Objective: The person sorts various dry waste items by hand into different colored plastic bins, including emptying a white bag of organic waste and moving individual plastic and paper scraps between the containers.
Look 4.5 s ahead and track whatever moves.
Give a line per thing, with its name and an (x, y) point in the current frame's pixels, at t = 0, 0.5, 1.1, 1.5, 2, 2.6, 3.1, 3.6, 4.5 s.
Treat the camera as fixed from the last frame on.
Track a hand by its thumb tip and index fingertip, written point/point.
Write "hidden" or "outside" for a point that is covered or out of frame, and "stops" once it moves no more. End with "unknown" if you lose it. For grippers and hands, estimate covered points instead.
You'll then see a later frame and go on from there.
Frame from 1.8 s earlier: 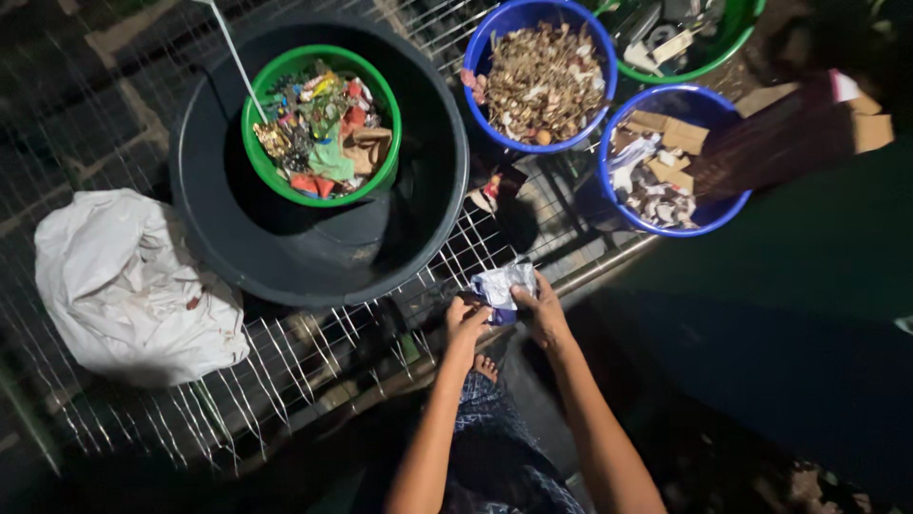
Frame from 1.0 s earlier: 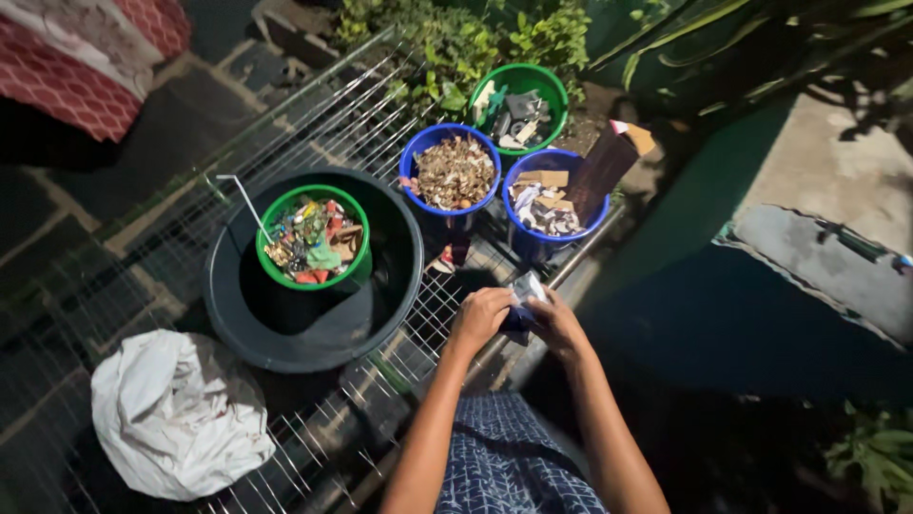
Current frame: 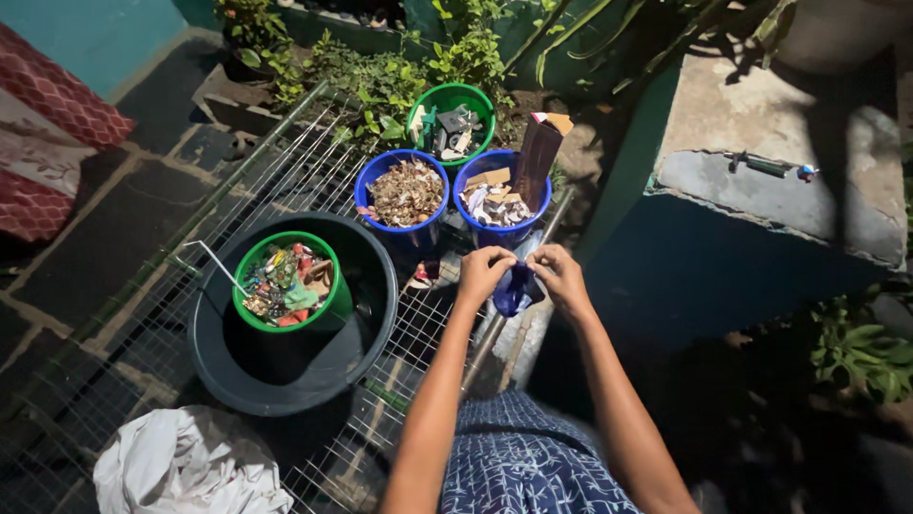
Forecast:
blue and silver wrapper: (516, 283) (509, 239) (532, 235) (544, 210) (540, 201) (525, 217) (514, 225) stops
small red packet: (419, 273) (419, 273) (419, 273) (419, 273) (419, 273) (419, 273) (419, 273) (419, 273) (426, 298)
pale crumpled strip of scrap: (415, 284) (415, 284) (415, 284) (415, 284) (415, 284) (415, 284) (415, 284) (415, 284) (419, 303)
left hand: (510, 259)/(511, 257) (468, 239)/(472, 229) (512, 256)/(514, 247) (531, 225)/(532, 209) (515, 229)/(512, 217) (522, 241)/(499, 218) (512, 257)/(488, 234) (468, 304)/(449, 291) (424, 325)/(409, 326)
right hand: (532, 267)/(533, 262) (551, 243)/(551, 244) (533, 243)/(541, 214) (551, 221)/(545, 199) (553, 204)/(551, 192) (527, 220)/(528, 215) (519, 208)/(536, 188) (493, 283)/(474, 262) (446, 320)/(433, 306)

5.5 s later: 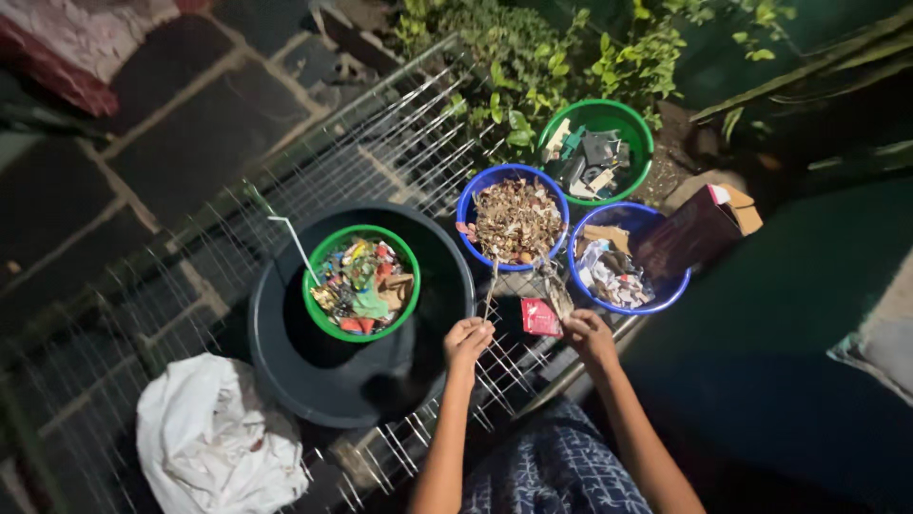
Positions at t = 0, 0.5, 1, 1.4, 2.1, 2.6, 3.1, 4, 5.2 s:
small red packet: (541, 317) (585, 311) (612, 292) (576, 264) (523, 277) (455, 332) (432, 316) (379, 296) hidden
thin dry twig: (491, 290) (538, 272) (557, 272) (524, 250) (494, 217) stops
pale crumpled strip of scrap: (556, 291) (603, 286) (629, 260) (579, 226) (512, 242) (441, 312) (368, 313) hidden hidden
left hand: (483, 327)/(480, 321) (523, 313)/(523, 302) (540, 301)/(541, 294) (517, 276)/(517, 270) (480, 273)/(469, 257) (437, 311)/(438, 296) (356, 302)/(357, 304) (364, 323)/(340, 310) (374, 323)/(373, 295)
right hand: (567, 318)/(571, 312) (613, 317)/(614, 309) (641, 282)/(639, 280) (603, 247)/(601, 245) (543, 254)/(540, 254) (460, 306)/(453, 302) (442, 301)/(443, 295) (398, 290)/(398, 279) (383, 308)/(375, 288)

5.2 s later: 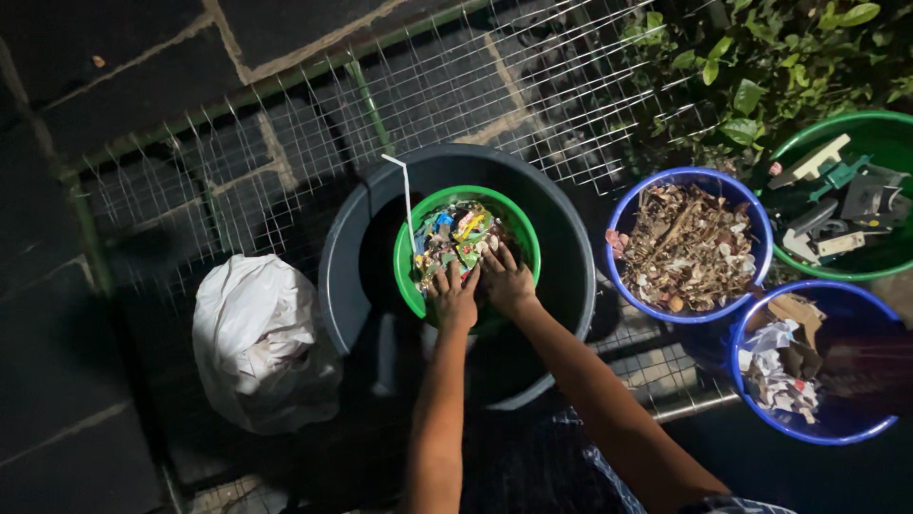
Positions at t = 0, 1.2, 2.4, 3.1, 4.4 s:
left hand: (468, 297)/(477, 265) (636, 267)/(621, 234) (669, 292)/(696, 233) (667, 257)/(684, 229) (669, 211)/(668, 202)
right hand: (485, 286)/(482, 257) (758, 317)/(780, 287) (661, 295)/(695, 247) (652, 287)/(671, 249) (654, 295)/(687, 248)

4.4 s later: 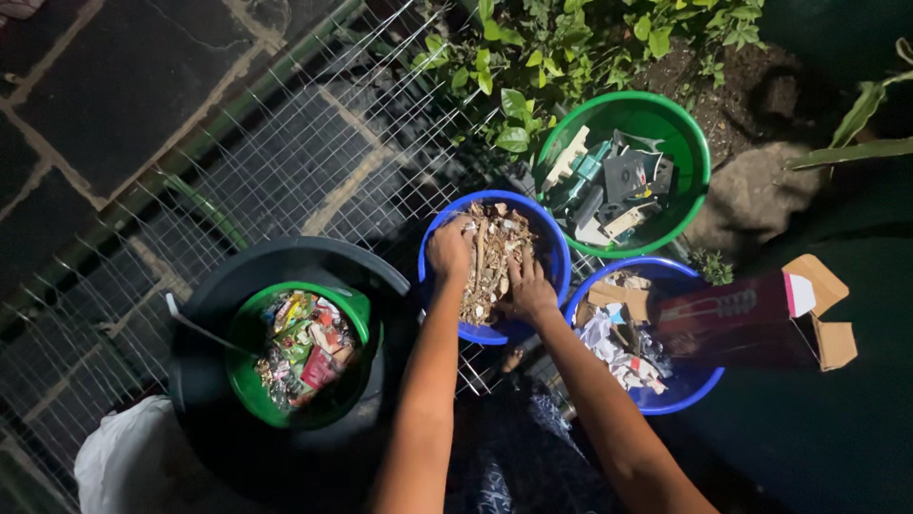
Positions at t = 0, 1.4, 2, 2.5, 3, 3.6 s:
left hand: (471, 232)/(468, 223) (384, 366)/(379, 358) (348, 426)/(305, 395) (416, 425)/(384, 388) (467, 341)/(432, 315) (476, 321)/(438, 298)
right hand: (496, 309)/(512, 253) (436, 369)/(430, 348) (367, 437)/(327, 399) (453, 397)/(471, 354) (526, 342)/(551, 312) (572, 318)/(605, 304)

